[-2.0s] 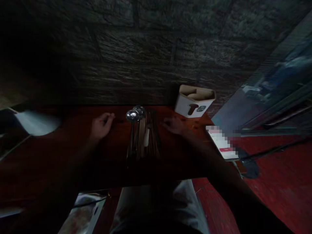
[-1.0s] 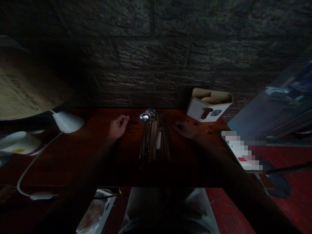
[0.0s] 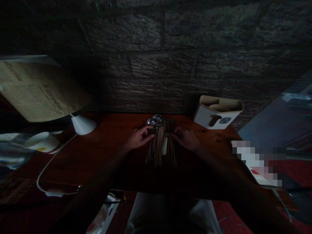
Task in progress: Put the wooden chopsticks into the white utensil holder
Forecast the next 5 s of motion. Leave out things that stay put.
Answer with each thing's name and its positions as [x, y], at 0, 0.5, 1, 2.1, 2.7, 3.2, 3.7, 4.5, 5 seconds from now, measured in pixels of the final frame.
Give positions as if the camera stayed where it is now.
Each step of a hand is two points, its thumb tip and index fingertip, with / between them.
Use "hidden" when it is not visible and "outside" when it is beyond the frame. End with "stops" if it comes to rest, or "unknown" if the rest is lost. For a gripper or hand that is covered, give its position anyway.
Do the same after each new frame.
steel ladle: [152, 124] [151, 126] [151, 125] [147, 122] [144, 121] [145, 117] stops
steel ladle: [158, 120] [158, 120] [158, 120] [156, 119] [154, 122] [156, 122] [152, 121] stops
white-handled fork: [165, 142] [165, 142] [165, 148] [168, 146] [170, 147] hidden hidden hidden hidden
left hand: [152, 136]/[153, 129] [155, 139]/[156, 136] [153, 138]/[156, 135] [155, 136]/[158, 131] [153, 134]/[155, 133] [155, 138]/[157, 132] [153, 135]/[154, 132] [156, 141]/[160, 139] [155, 139]/[159, 135]
right hand: [172, 134]/[175, 135] [176, 131]/[175, 130] [165, 144]/[163, 144] [172, 150]/[162, 145] [172, 149]/[168, 148] [163, 163]/[156, 153] [163, 166]/[157, 159] [165, 164]/[158, 159] [165, 153]/[157, 154]

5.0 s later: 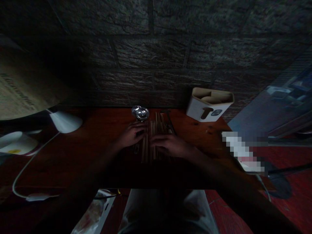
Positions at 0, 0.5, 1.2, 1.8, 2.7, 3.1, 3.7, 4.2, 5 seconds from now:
light wooden chopstick: hidden hidden hidden hidden hidden [163, 134] [169, 121] [162, 124] [170, 117]
pile of wooden chopsticks: [151, 140] [150, 140] [157, 141] [157, 142] [155, 143] stops
left hand: [147, 134]/[151, 129] [146, 131]/[150, 127] [157, 133]/[160, 131] [158, 138]/[163, 134] [158, 136]/[161, 135] [158, 126]/[160, 126] [154, 123]/[159, 124] [152, 121]/[158, 125] [151, 120]/[156, 125]
right hand: [157, 148]/[149, 149] [156, 140]/[149, 141] [162, 133]/[161, 131] [166, 131]/[166, 130] [163, 132]/[167, 133] [161, 130]/[160, 132] [168, 120]/[165, 125] [165, 126]/[160, 128] [171, 118]/[168, 122]

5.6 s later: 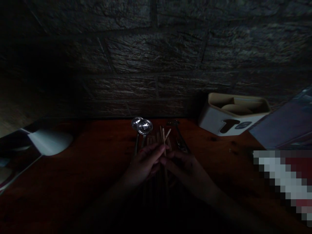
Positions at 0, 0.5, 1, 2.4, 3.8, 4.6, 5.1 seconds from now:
white-handled fork: [190, 168] [190, 168] [189, 165] [184, 160] [185, 168] [186, 166] [188, 142]
light wooden chopstick: [165, 156] [156, 151] [157, 142] [160, 144] stops
light wooden chopstick: [162, 144] [155, 142] [160, 145] [163, 147] [165, 147] [164, 149] [163, 151]
left hand: [165, 146]/[168, 150] [158, 140]/[162, 148] [162, 143]/[168, 143] [165, 148]/[170, 150] [165, 146]/[168, 161] [162, 145]/[167, 161] [166, 147]/[165, 153]
right hand: [162, 160]/[160, 162] [180, 153]/[175, 151] [184, 150]/[180, 149] [177, 151]/[175, 141] [173, 153]/[170, 144] [176, 150]/[174, 139] [184, 143]/[180, 135]

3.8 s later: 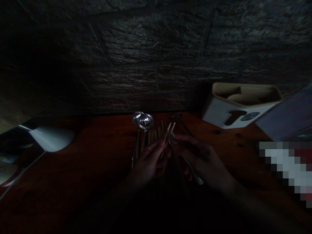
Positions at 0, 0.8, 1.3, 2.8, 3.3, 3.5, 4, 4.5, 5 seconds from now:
white-handled fork: [188, 162] [189, 160] [191, 135] [193, 136] [186, 143] [188, 137] [188, 138] [190, 135] [190, 134]
left hand: [166, 139]/[170, 154] [164, 139]/[169, 155] [167, 140]/[167, 147] [165, 140]/[171, 147] [166, 140]/[167, 135] [167, 140]/[168, 138] [169, 142]/[171, 142] [169, 144]/[170, 142] [169, 143]/[169, 140]
right hand: [175, 146]/[172, 138] [178, 143]/[176, 132] [186, 136]/[182, 128] [188, 137]/[186, 132] [181, 145]/[177, 145] [183, 141]/[180, 141] [185, 139]/[181, 140] stops

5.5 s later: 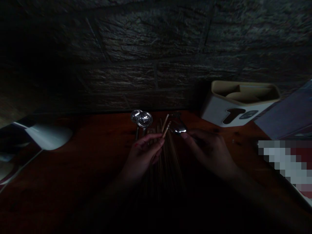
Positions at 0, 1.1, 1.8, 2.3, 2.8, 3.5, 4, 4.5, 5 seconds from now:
left hand: [164, 140]/[164, 136] [164, 141]/[163, 137] [163, 141]/[162, 136] [163, 138]/[168, 139] [164, 138]/[167, 140] [167, 142]/[167, 143] [163, 136]/[167, 138] [165, 138]/[170, 141] [167, 140]/[171, 142]

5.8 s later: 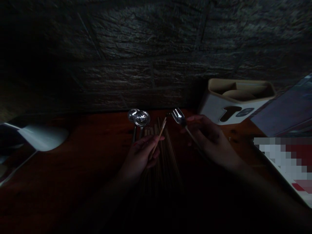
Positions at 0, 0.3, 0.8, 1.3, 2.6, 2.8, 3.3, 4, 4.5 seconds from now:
white-handled fork: [188, 131] [183, 137] [188, 133] [186, 134] [179, 142] [179, 142] [181, 137] [181, 134] [188, 128]
light wooden chopstick: [159, 136] [158, 134] [160, 135] [160, 136] [153, 132] [154, 133] [155, 136] [162, 140] [160, 136]
light wooden chopstick: [157, 142] [157, 139] [160, 139] [160, 140] [154, 137] [154, 138] [153, 140] [160, 145] [159, 141]
left hand: [160, 134]/[166, 139] [161, 136]/[163, 138] [162, 138]/[165, 140] [161, 138]/[164, 141] [157, 133]/[159, 137] [156, 133]/[159, 137] [159, 133]/[162, 139] [163, 139]/[168, 143] [161, 137]/[166, 142]
right hand: [189, 127]/[185, 122] [182, 137]/[177, 130] [188, 137]/[181, 127] [188, 137]/[180, 128] [180, 146]/[171, 136] [179, 143]/[170, 134] [180, 141]/[173, 133] [177, 139]/[173, 138] [185, 133]/[180, 133]

